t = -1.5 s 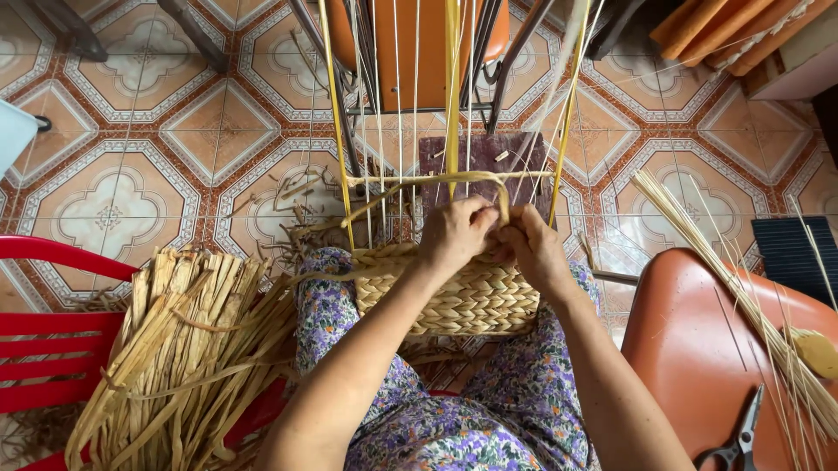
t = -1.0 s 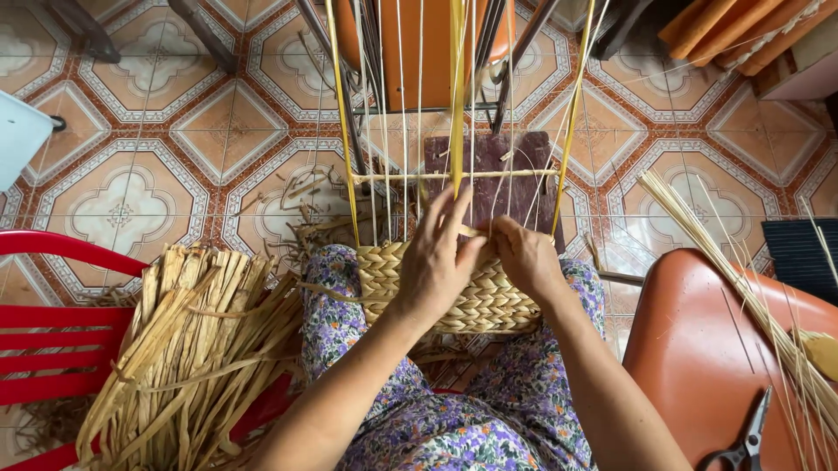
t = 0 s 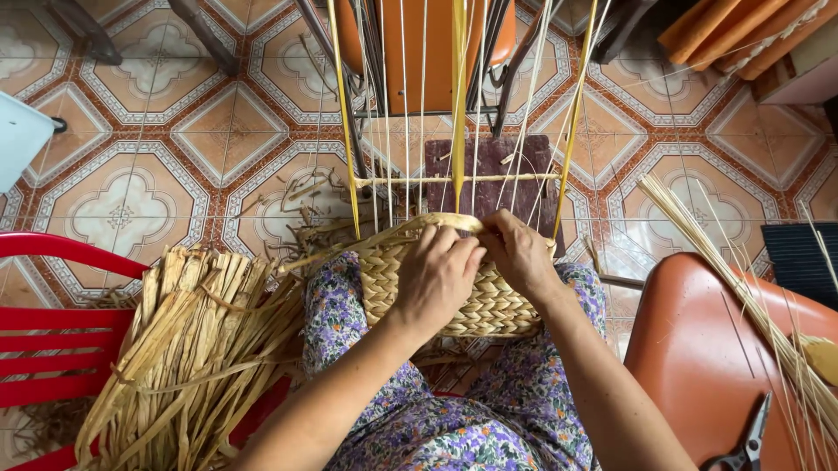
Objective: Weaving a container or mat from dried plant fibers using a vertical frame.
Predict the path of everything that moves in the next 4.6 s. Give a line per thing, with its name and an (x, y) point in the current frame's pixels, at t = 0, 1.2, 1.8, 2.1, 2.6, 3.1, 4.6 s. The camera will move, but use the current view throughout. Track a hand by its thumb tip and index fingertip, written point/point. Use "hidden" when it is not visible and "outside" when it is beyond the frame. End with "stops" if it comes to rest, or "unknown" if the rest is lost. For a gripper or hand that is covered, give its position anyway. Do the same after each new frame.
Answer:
dried fiber strand: (386, 235) (360, 234) (374, 275) (389, 232) (414, 157) (445, 212) (319, 228)
left hand: (476, 246)/(466, 237) (405, 237)/(399, 207) (452, 258)/(449, 245) (450, 240)/(452, 240) (456, 240)/(450, 225) (441, 222)/(445, 222) (427, 248)/(421, 238)
right hand: (485, 233)/(487, 226) (477, 235)/(477, 231) (494, 221)/(492, 222) (464, 252)/(465, 227) (475, 224)/(482, 220) (466, 225)/(465, 221) (445, 243)/(444, 234)

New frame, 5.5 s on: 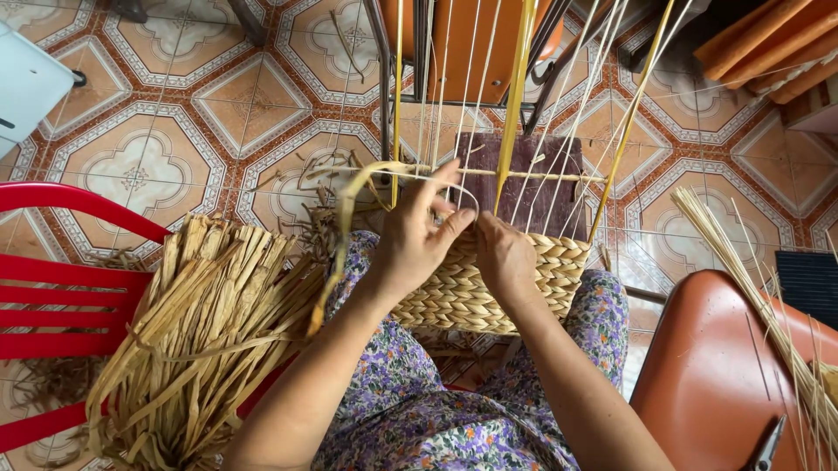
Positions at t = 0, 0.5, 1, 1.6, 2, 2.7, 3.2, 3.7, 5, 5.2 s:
dried fiber strand: (351, 196) (451, 239) (449, 205) (446, 162) (440, 228) (416, 209) (397, 194) (403, 188) (431, 239) (403, 235)
left hand: (455, 204)/(455, 165) (445, 242)/(436, 230) (439, 224)/(439, 223) (460, 201)/(462, 201) (438, 230)/(430, 211) (423, 230)/(428, 212) (440, 223)/(431, 222) (413, 189)/(435, 199) (410, 250)/(408, 237) (402, 239)/(396, 233)
right hand: (483, 218)/(480, 225) (482, 220)/(485, 220) (459, 233)/(458, 222) (473, 220)/(475, 219) (458, 220)/(457, 223) (464, 215)/(459, 212) (454, 220)/(455, 217) (454, 216)/(454, 215) (466, 207)/(462, 213) (424, 239)/(421, 228)

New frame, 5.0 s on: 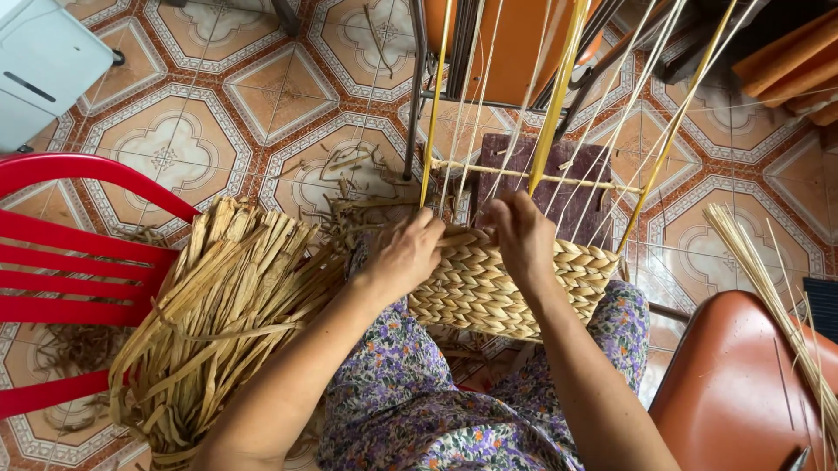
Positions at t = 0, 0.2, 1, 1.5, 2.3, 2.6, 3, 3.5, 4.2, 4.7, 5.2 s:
dried fiber strand: (456, 235) (429, 229) (413, 244) (402, 255) (415, 249) (415, 248) (427, 248) hidden hidden hidden hidden
long dried fiber strand: hidden hidden hidden hidden (168, 228) (63, 222) (298, 276) (321, 260) (314, 271) (363, 251) (423, 173)
left hand: (434, 245)/(433, 232) (428, 233)/(423, 227) (450, 227)/(453, 221) (333, 208)/(331, 209) (165, 147)/(159, 145) outside (437, 218)/(432, 216) (447, 233)/(448, 222) (430, 247)/(435, 222) (406, 215)/(396, 207) (434, 185)/(430, 188)
right hand: (494, 205)/(489, 211) (450, 234)/(448, 223) (459, 217)/(458, 219) (472, 222)/(466, 209) (488, 236)/(477, 230) (486, 229)/(477, 220) (466, 212)/(464, 213) (474, 245)/(473, 241) (459, 197)/(463, 203) (434, 223)/(435, 218) (450, 213)/(452, 209)

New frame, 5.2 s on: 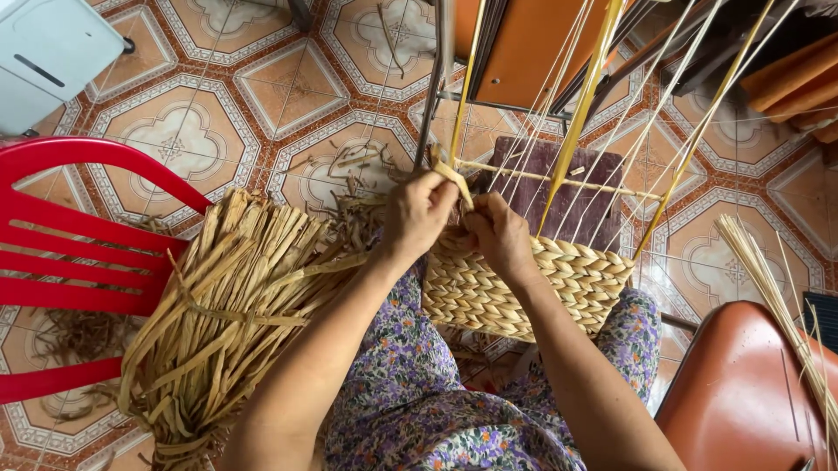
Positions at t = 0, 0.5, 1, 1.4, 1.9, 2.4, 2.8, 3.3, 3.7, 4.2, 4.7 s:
long dried fiber strand: (445, 174) (342, 138) (324, 263) (335, 275) (310, 206) (388, 150) (340, 120) (508, 319) (547, 173) (332, 192) (323, 223)
left hand: (456, 187)/(451, 189) (398, 183)/(421, 159) (427, 230)/(419, 219) (438, 255)/(425, 224) (446, 233)/(438, 211) (441, 206)/(453, 194) (435, 212)/(443, 206) (436, 209)/(441, 207) (423, 192)/(426, 199) (282, 176)/(305, 173) (428, 264)/(436, 280)
right hand: (469, 216)/(471, 211) (460, 213)/(459, 209) (458, 225)/(457, 220) (480, 199)/(477, 198) (447, 225)/(453, 220) (456, 221)/(457, 206) (449, 241)/(447, 231) (487, 232)/(479, 227) (527, 240)/(514, 231) (462, 230)/(454, 223) (415, 226)/(407, 226)

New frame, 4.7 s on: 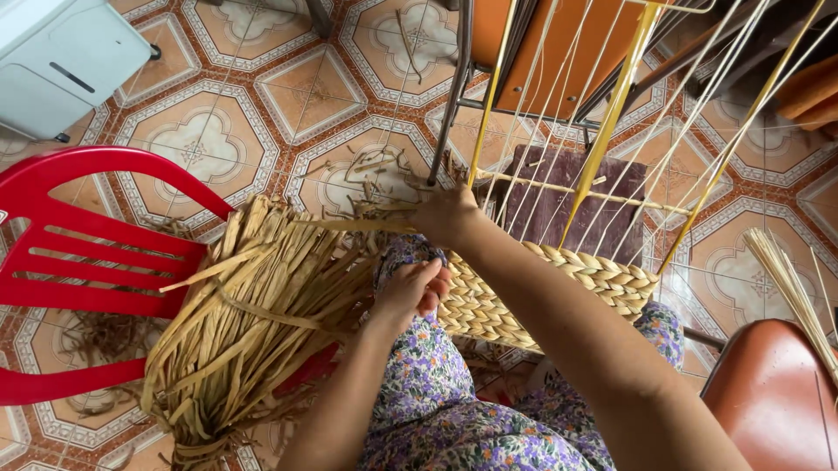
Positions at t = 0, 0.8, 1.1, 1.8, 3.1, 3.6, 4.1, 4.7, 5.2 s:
long dried fiber strand: (340, 225) (342, 231) (381, 218) (375, 239) (648, 222) (609, 222) (581, 284) (577, 296) (589, 290)
left hand: (443, 268)/(450, 285) (440, 227)/(442, 225) (457, 229)/(461, 226) (435, 219)/(443, 219) (468, 230)/(464, 224) (462, 225)/(460, 220) (451, 226)/(466, 219) (460, 223)/(463, 233) (473, 214)/(481, 215)
right hand: (431, 230)/(423, 230) (415, 214)/(403, 195) (483, 216)/(481, 202) (467, 226)/(476, 201) (649, 223)/(626, 216) (486, 364)/(468, 358) (475, 218)/(475, 207) (511, 243)/(515, 225) (493, 253)/(505, 253)

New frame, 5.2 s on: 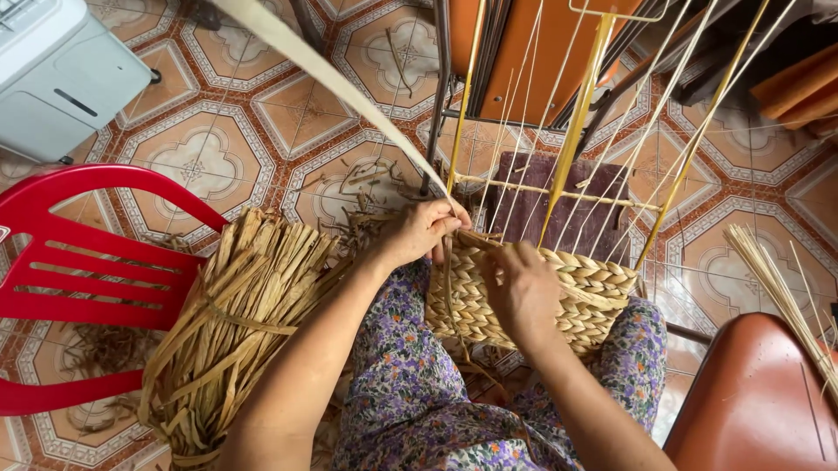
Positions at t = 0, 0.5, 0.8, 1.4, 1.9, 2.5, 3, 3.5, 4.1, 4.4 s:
long dried fiber strand: (576, 293) (589, 300) (595, 303) (494, 265) (529, 290) (541, 297) (548, 300) (549, 302) (549, 300) (549, 295)
left hand: (459, 222)/(467, 222) (459, 229)/(466, 233) (469, 228)/(463, 235) (473, 232)/(473, 233) (480, 225)/(482, 233) (484, 229)/(485, 238) (479, 217)/(489, 227) (478, 221)/(491, 230) (478, 218)/(490, 228) (473, 219)/(483, 213)
right hand: (480, 259)/(493, 259) (508, 242)/(506, 239) (501, 226)/(497, 221) (545, 229)/(527, 225) (533, 260)/(544, 263) (524, 176)/(523, 182) (835, 168)/(806, 224) (534, 185)/(543, 134) (774, 176)/(738, 218) unknown

